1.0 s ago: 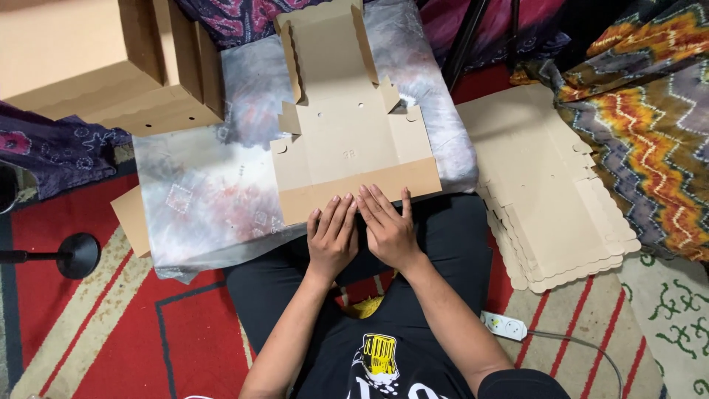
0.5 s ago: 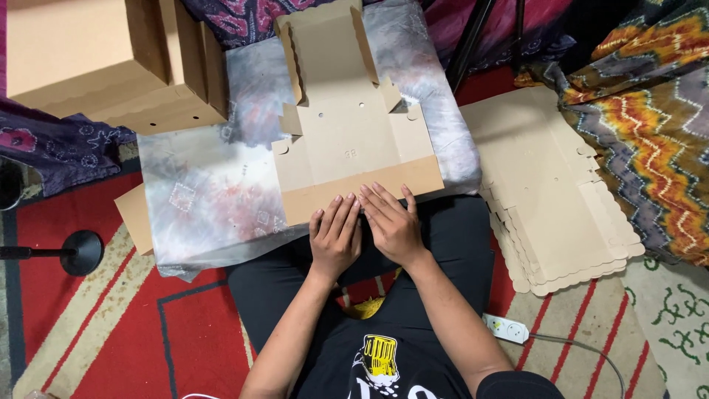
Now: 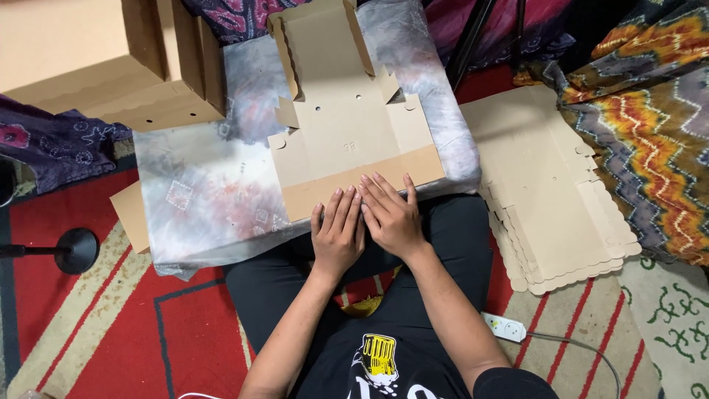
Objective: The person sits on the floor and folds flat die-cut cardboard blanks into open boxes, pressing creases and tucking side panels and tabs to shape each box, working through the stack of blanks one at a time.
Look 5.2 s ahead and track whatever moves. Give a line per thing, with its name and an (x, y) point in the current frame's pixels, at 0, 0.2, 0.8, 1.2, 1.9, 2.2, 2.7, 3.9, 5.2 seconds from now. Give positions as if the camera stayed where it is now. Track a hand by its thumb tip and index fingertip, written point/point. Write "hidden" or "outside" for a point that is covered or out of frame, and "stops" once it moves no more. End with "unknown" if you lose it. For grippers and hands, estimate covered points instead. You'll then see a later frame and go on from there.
left hand: (361, 212)/(361, 191) (359, 212)/(361, 191) (331, 218)/(333, 196) (308, 224)/(308, 203) (317, 225)/(306, 204) (317, 224)/(307, 202) (319, 223)/(306, 202) (321, 227)/(324, 206) (327, 225)/(323, 203)
right hand: (362, 203)/(356, 187) (363, 205)/(357, 188) (398, 188)/(399, 172) (420, 178)/(420, 162) (421, 177)/(422, 161) (410, 182)/(404, 168) (383, 197)/(375, 182) (356, 215)/(343, 202) (388, 205)/(362, 194)

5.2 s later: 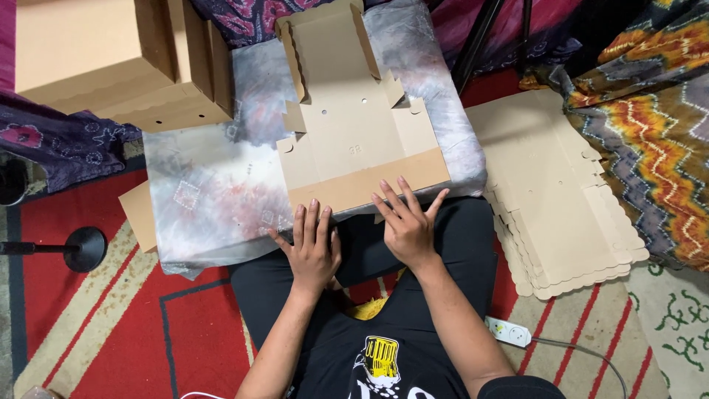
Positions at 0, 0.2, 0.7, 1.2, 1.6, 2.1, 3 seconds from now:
left hand: (333, 225)/(329, 204) (333, 226)/(330, 204) (335, 225)/(331, 204) (335, 225)/(332, 204) (335, 225)/(330, 204) (335, 226)/(330, 205) (359, 227)/(357, 195)
right hand: (394, 207)/(368, 195) (408, 203)/(382, 192) (432, 195)/(404, 184) (438, 193)/(414, 176) (415, 201)/(398, 178) (390, 209)/(368, 189) (386, 212)/(364, 193)

